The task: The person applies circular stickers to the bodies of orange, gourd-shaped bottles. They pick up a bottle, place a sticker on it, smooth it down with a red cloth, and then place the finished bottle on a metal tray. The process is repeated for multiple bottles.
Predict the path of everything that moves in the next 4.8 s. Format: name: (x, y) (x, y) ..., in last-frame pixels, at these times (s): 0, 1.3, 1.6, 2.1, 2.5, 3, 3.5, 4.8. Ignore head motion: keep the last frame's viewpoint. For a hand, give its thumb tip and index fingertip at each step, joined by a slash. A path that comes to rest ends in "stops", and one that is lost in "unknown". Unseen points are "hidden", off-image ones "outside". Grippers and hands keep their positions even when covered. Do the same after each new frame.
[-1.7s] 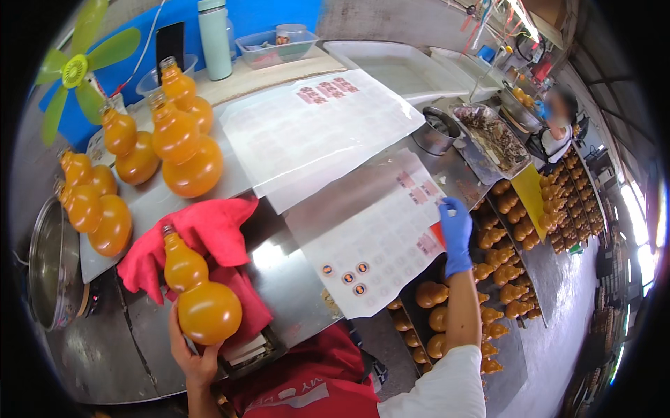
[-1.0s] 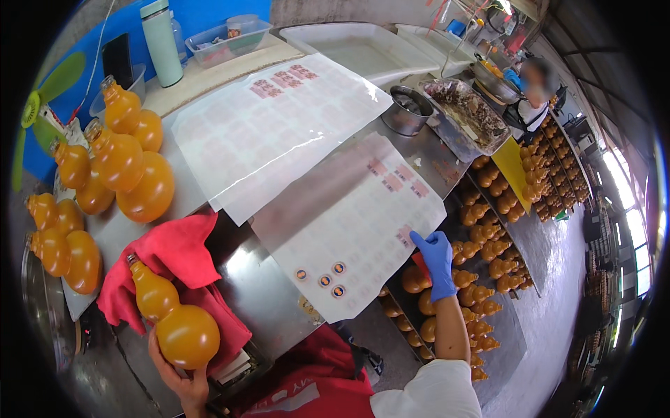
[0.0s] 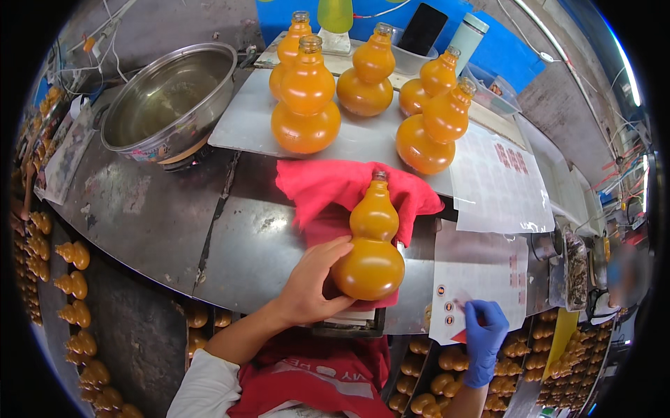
red plastic squeegee card: (461, 335) hidden hidden (390, 313) (385, 322) (387, 315) (380, 313) hidden
barcode sticker: (460, 305) (369, 285) (364, 285) stops
left hand: (351, 295)/(349, 245) (365, 280)/(353, 220) (362, 279)/(352, 220) (346, 270)/(352, 240) (348, 288)/(366, 259) (346, 275)/(368, 250) (354, 276)/(373, 253) (348, 267)/(346, 222)
right hand: (471, 307)/(473, 304) (375, 286)/(394, 260) (370, 288)/(394, 257) (381, 282)/(395, 260) (375, 294)/(385, 263) (383, 281)/(389, 254) (374, 277)/(382, 251) (377, 276)/(392, 248)

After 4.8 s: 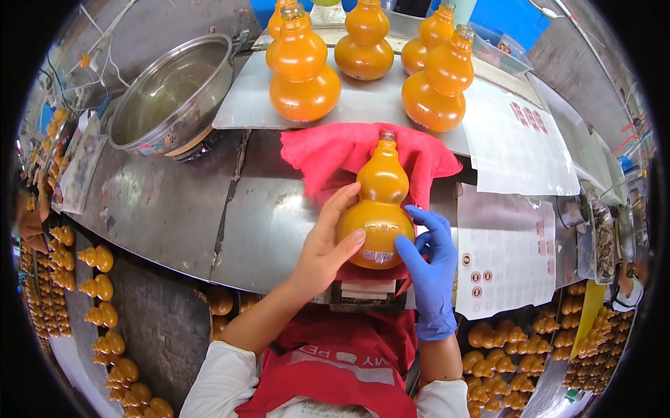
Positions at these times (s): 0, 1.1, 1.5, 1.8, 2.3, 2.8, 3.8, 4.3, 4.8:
red plastic squeegee card: hidden (436, 262) (426, 261) (431, 260) (438, 257) (401, 271) (391, 208) (433, 203) (401, 212)
left hand: (362, 235)/(357, 188) (365, 245)/(358, 190) (363, 257)/(382, 230) (363, 254)/(383, 229) (360, 253)/(382, 226) (360, 248)/(382, 226) (356, 216)/(374, 183) (381, 215)/(376, 168) (360, 238)/(357, 187)
right hand: (395, 243)/(409, 212) (439, 221)/(428, 210) (393, 258)/(411, 222) (393, 262)/(408, 219) (432, 235)/(433, 213) (395, 297)/(383, 294) (393, 211)/(393, 177) (426, 213)/(439, 179) (407, 215)/(414, 187)

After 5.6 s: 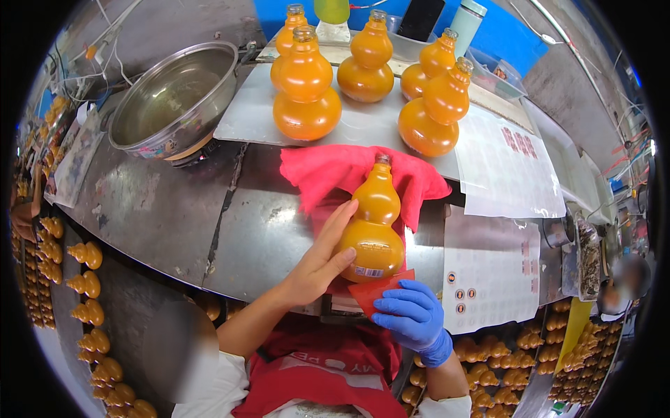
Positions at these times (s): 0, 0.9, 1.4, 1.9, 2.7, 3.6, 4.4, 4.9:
orange gourd-shaped bottle: (374, 228) (368, 232) (371, 230) (370, 233) (366, 296) (516, 314) (563, 270) hidden
red plastic squeegee card: (378, 293) (385, 212) (373, 242) (364, 286) (438, 367) (522, 333) hidden hidden
left hand: (352, 253)/(353, 206) (341, 224)/(353, 205) (335, 220)/(353, 206) (335, 210)/(353, 200) (349, 308)/(384, 288) (379, 264)/(403, 249) (323, 227)/(329, 207) (148, 378)/(134, 380)
right hand: (386, 317)/(377, 316) (388, 221)/(382, 193) (378, 235)/(371, 208) (375, 316)/(347, 303) (407, 343)/(422, 316) (535, 293)/(536, 286) (580, 259)/(585, 256) (483, 183)/(479, 171)

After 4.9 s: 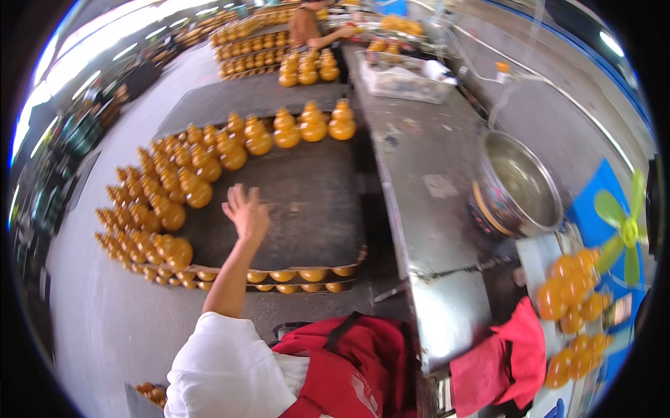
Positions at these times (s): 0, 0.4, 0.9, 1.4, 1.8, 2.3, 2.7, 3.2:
orange gourd-shaped bottle: (172, 251) (175, 247) (217, 238) (530, 151) (526, 177) (526, 184) stops
left hand: (263, 210)/(256, 194) (164, 241)/(156, 235) (209, 202)/(202, 209) (533, 100)/(519, 95) (538, 151)/(531, 143) (532, 166)/(527, 160) (512, 182)/(513, 183) (508, 176)/(510, 184)
right hand: (556, 408)/(558, 404) (506, 340)/(511, 330) (501, 386)/(506, 380) outside outside outside outside outside

